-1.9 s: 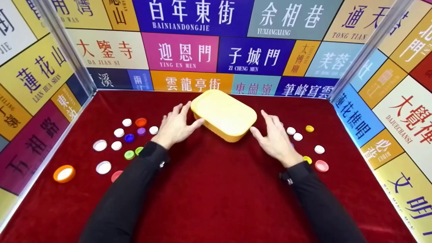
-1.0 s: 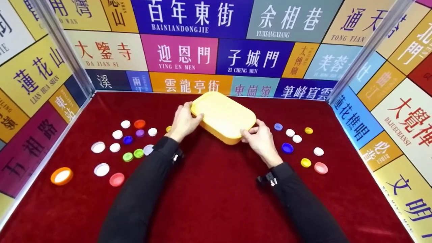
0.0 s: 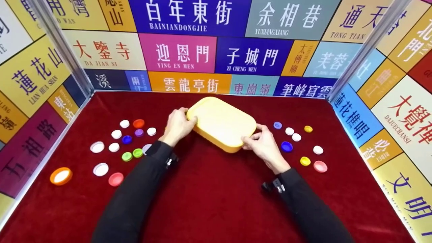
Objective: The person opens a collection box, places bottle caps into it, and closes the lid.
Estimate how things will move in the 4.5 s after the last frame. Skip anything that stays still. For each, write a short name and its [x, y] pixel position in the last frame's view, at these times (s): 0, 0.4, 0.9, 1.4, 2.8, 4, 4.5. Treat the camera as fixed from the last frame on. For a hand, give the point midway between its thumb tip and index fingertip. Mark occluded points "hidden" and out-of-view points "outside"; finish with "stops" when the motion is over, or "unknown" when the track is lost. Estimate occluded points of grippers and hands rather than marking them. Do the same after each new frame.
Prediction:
yellow plastic box: [221, 131] [221, 137] [220, 146] [219, 154] [221, 159] stops
yellow box lid: [221, 122] [221, 127] [220, 137] [219, 146] [221, 153] [221, 150] [222, 145]
left hand: [196, 111] [194, 118] [189, 130] [189, 140] [190, 148] [192, 145] [191, 140]
right hand: [252, 128] [255, 130] [255, 136] [256, 141] [249, 150] [243, 167] [244, 156]

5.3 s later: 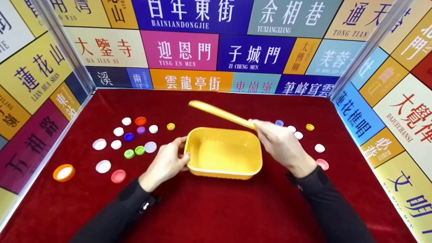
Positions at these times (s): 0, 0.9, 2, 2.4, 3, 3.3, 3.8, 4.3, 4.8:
yellow box lid: [225, 115] [249, 94] [250, 109] stops
right hand: [257, 124] [268, 100] [273, 115] [273, 115] [277, 109] [279, 113] [279, 119] [279, 118] [275, 115]

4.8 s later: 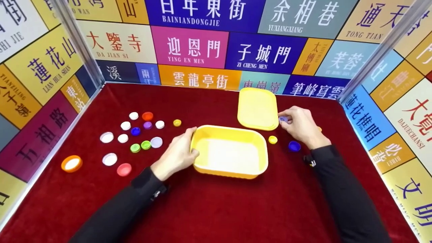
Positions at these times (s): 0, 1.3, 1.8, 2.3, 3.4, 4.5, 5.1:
small light blue bottle cap: [284, 119] [244, 155] stops
right hand: [283, 116] [243, 154] [242, 153] [252, 137] [274, 135] [273, 137] [273, 131]

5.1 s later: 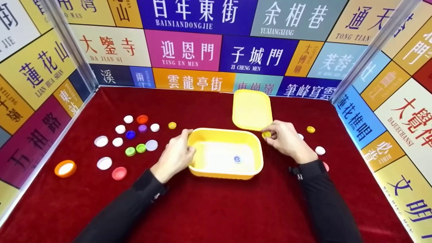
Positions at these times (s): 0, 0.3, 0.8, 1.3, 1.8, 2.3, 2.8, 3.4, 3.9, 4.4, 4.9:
small yellow bottle cap: [267, 134] [261, 131] [242, 145] [233, 162] [232, 165] stops
right hand: [267, 132] [260, 130] [241, 145] [235, 157] [236, 153] [246, 139] [264, 128] [279, 134] [282, 141] stops

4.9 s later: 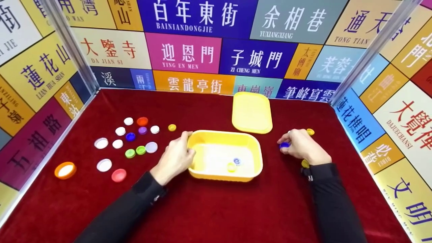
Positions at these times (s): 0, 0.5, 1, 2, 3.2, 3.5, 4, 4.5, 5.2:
dark blue bottle cap: [284, 145] [277, 138] [260, 140] [234, 162] stops
small yellow bottle cap: [310, 132] [310, 132] [310, 132] [310, 132] [310, 132] [310, 132] [309, 133] [309, 132] [285, 125]
right hand: [283, 143] [276, 135] [257, 137] [234, 157] [282, 125] [300, 123] [309, 130] [309, 129] [285, 122]

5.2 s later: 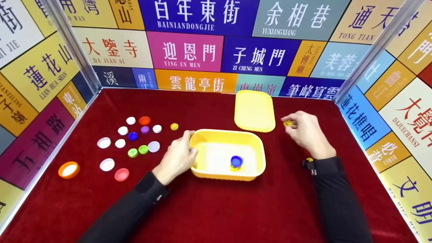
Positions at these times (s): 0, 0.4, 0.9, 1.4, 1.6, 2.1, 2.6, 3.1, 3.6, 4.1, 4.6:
small yellow bottle cap: [288, 124] [265, 130] [248, 150] [245, 153] stops
white bottle cap: [295, 133] [295, 133] [295, 133] [295, 133] [295, 133] [295, 133] [295, 133] [295, 133] [293, 136] [292, 134] [281, 129]
right hand: [288, 121] [265, 129] [249, 145] [250, 142] [251, 141] [261, 129] [283, 121] [290, 128] [292, 132] [292, 130] [281, 127]

